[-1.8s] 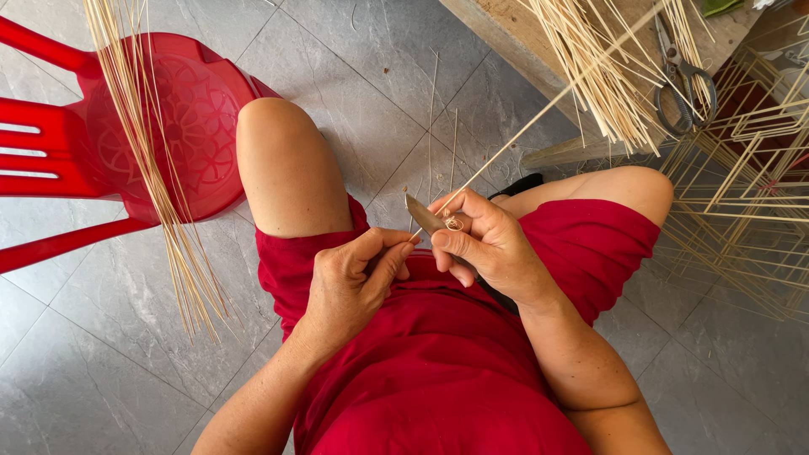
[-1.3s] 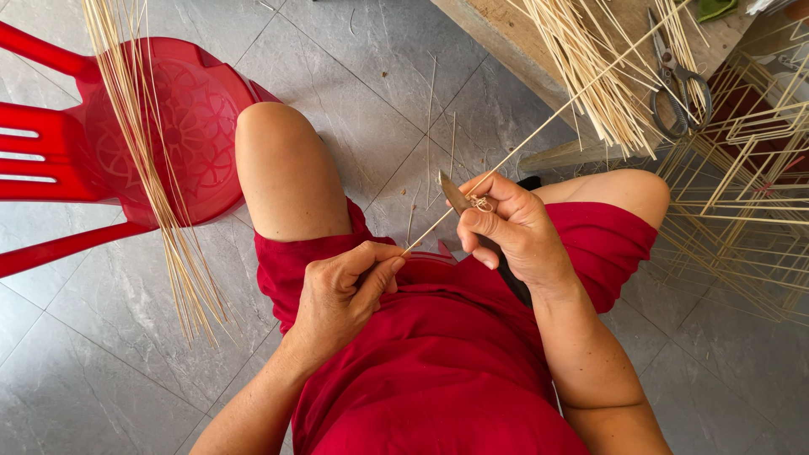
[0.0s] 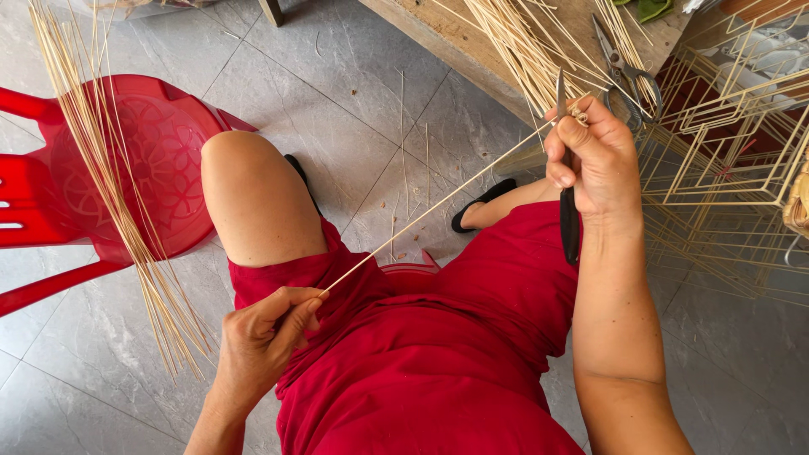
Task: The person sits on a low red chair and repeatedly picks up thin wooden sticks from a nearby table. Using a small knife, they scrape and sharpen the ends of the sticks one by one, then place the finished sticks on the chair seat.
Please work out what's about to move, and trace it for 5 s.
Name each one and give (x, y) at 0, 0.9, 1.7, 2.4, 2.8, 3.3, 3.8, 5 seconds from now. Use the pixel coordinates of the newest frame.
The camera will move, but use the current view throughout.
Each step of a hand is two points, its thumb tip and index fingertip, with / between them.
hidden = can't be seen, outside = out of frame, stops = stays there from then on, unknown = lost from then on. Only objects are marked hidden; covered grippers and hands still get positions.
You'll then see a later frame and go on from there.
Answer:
small knife with black handle: (566, 167) (468, 214) (450, 257) (470, 237) (497, 214) (525, 197) (565, 171) (479, 243)
thin wooden stick: (445, 200) (360, 138) (467, 151) (458, 179) (445, 201) (401, 239) (356, 249) hidden
left hand: (315, 301)/(322, 294) (321, 263)/(339, 262) (377, 276)/(387, 271) (359, 289)/(368, 282) (345, 296)/(354, 289) (320, 306)/(327, 297) (285, 308)/(294, 303) (98, 183)/(104, 182)
right hand: (567, 116)/(556, 116) (440, 176)/(433, 143) (428, 238)/(417, 221) (456, 208)/(449, 194) (484, 181)/(478, 171) (519, 153)/(511, 144) (568, 119)/(563, 111) (453, 203)/(444, 200)

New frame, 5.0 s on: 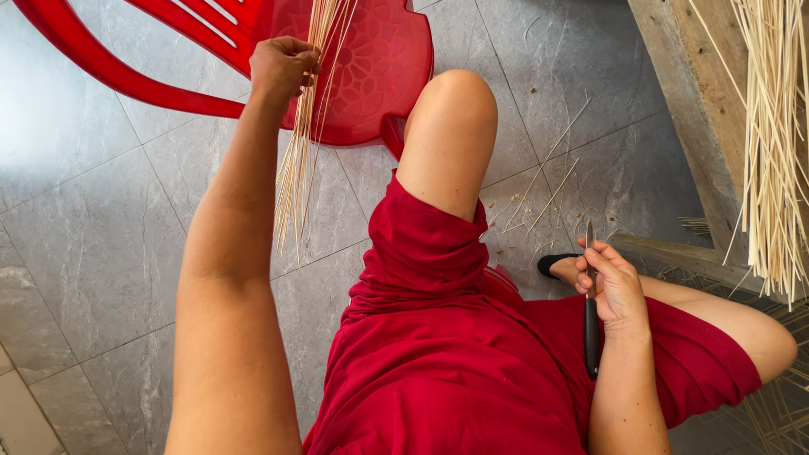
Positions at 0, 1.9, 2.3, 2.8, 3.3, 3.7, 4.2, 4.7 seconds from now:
small knife with black handle: (590, 298) (680, 260) (798, 166) (797, 157) outside (692, 215) (638, 267) (611, 321)
thin wooden stick: hidden hidden hidden hidden outside (604, 37) (572, 87) (593, 231)
right hand: (590, 249)/(580, 240) (686, 215)/(681, 203) (782, 163)/(796, 160) (780, 158)/(785, 164) outside (658, 192)/(652, 190) (626, 228)/(616, 222) (636, 277)/(616, 274)

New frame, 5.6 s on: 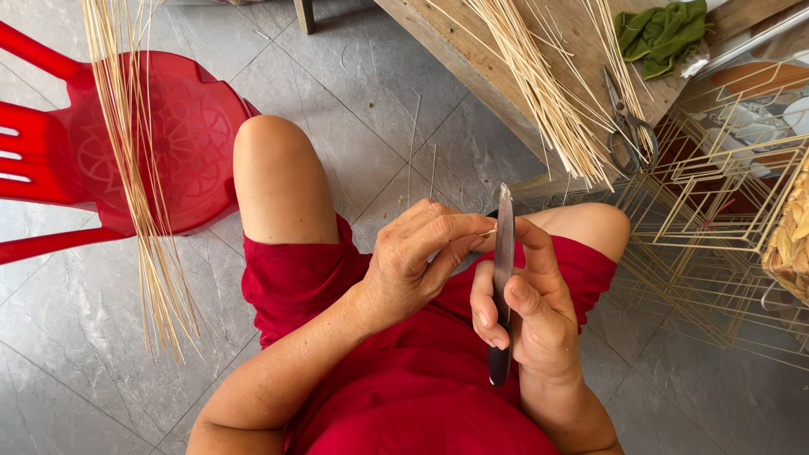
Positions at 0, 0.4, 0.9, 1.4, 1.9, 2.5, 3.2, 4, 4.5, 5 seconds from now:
small knife with black handle: (502, 283) (499, 286) (495, 284) (491, 283) (496, 282) (496, 289) (523, 281) (517, 298) (499, 269) (470, 247)
thin wooden stick: (488, 233) (485, 235) (485, 231) (489, 230) (488, 231) (497, 223) (534, 233) (593, 253) (520, 206) (595, 117)
left hand: (479, 240)/(485, 223) (477, 244)/(483, 227) (467, 238)/(479, 221) (467, 236)/(483, 215) (473, 233)/(482, 220) (474, 241)/(484, 225) (481, 265)/(491, 245) (458, 254)/(464, 234) (379, 284)/(411, 295) (394, 260)/(419, 283)
right hand: (523, 282)/(508, 217) (521, 288)/(506, 222) (512, 281)/(502, 220) (504, 283)/(501, 223) (519, 279)/(503, 216) (515, 267)/(498, 216) (536, 276)/(514, 224) (531, 285)/(511, 229) (480, 277)/(492, 239) (465, 267)/(465, 239)

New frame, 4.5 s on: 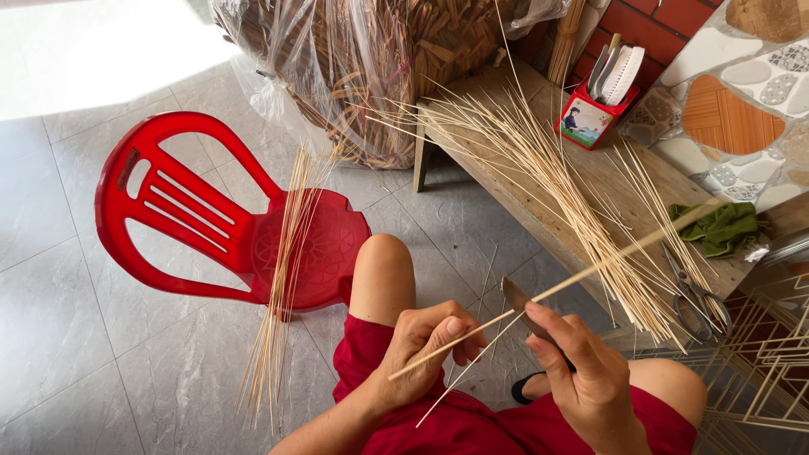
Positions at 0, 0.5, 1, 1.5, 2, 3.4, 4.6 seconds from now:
small knife with black handle: (546, 335) (524, 315) (561, 308) (662, 300) (687, 291) (612, 317) (594, 316)
thin wooden stick: (562, 286) (615, 234) (608, 237) (641, 276) (636, 290) (471, 241) (484, 224)
thin split wooden strip: (468, 368) (462, 362) (500, 323) (547, 327) (545, 339) (559, 341) (567, 298)
left hand: (458, 320)/(476, 344) (466, 316)/(482, 339) (479, 332)/(483, 358) (452, 371)/(453, 391) (443, 382)/(445, 401) (444, 317)/(456, 303) (439, 319)/(447, 308)
right hand: (531, 344)/(541, 308) (519, 334)/(521, 302) (536, 317)/(556, 279) (635, 299)/(658, 263) (667, 295)/(700, 260) (596, 298)/(587, 294) (577, 286)/(576, 277)

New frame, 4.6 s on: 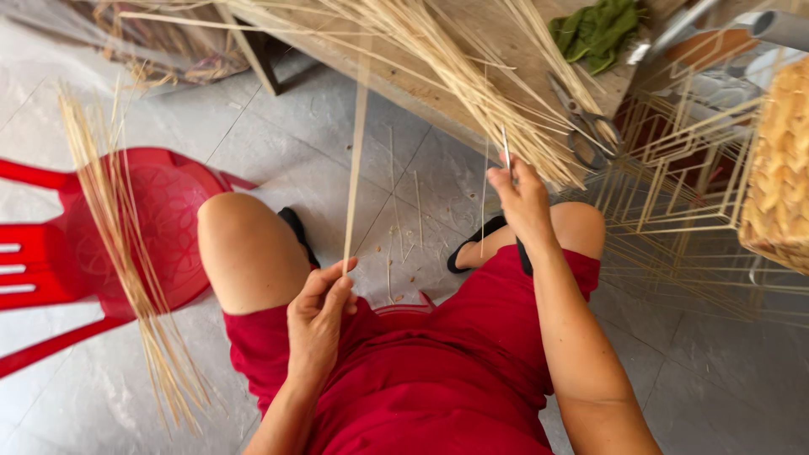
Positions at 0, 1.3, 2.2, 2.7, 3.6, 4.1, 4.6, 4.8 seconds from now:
small knife with black handle: (516, 200) (425, 312) (487, 274) (430, 295) (516, 238) (545, 222) (435, 329) (433, 305)
thin wooden stick: (358, 145) (497, 194) (531, 205) (510, 185) (454, 252) (382, 218) (206, 245) (251, 265)
left hand: (345, 281)/(352, 263) (385, 329)/(386, 319) (352, 358)/(354, 347) (387, 320)/(399, 313) (335, 361)/(347, 352) (291, 344)/(307, 331) (154, 288)/(152, 272) (314, 264)/(318, 253)
right hand: (491, 174)/(489, 161) (414, 312)/(407, 292) (472, 264)/(468, 253) (420, 297)/(415, 285) (509, 214)/(500, 208) (550, 185)/(537, 168) (424, 317)/(396, 286) (426, 301)/(407, 250)

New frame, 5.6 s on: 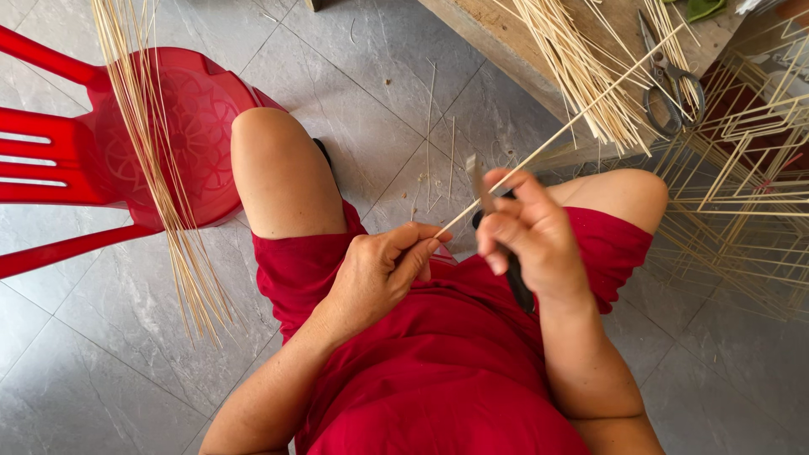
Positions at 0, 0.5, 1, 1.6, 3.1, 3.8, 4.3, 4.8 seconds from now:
small knife with black handle: (501, 235) (480, 250) (507, 236) (531, 217) (446, 271) (490, 230) (571, 190) (488, 233)
thin wooden stick: (506, 179) (480, 216) (450, 248) (421, 266) (443, 186) (414, 237) (361, 189) (185, 98)
left hand: (434, 244)/(445, 236) (426, 262)/(433, 249) (401, 290)/(409, 273) (387, 298)/(394, 280) (383, 252)/(391, 240) (369, 282)/(377, 266) (305, 267)/(314, 255) (15, 197)/(10, 182)
right hand: (490, 219)/(481, 188) (470, 237)/(467, 220) (501, 218)/(499, 214) (526, 194)/(521, 191) (430, 257)/(412, 222) (479, 203)/(465, 185) (574, 143)/(563, 122) (476, 206)/(461, 176)

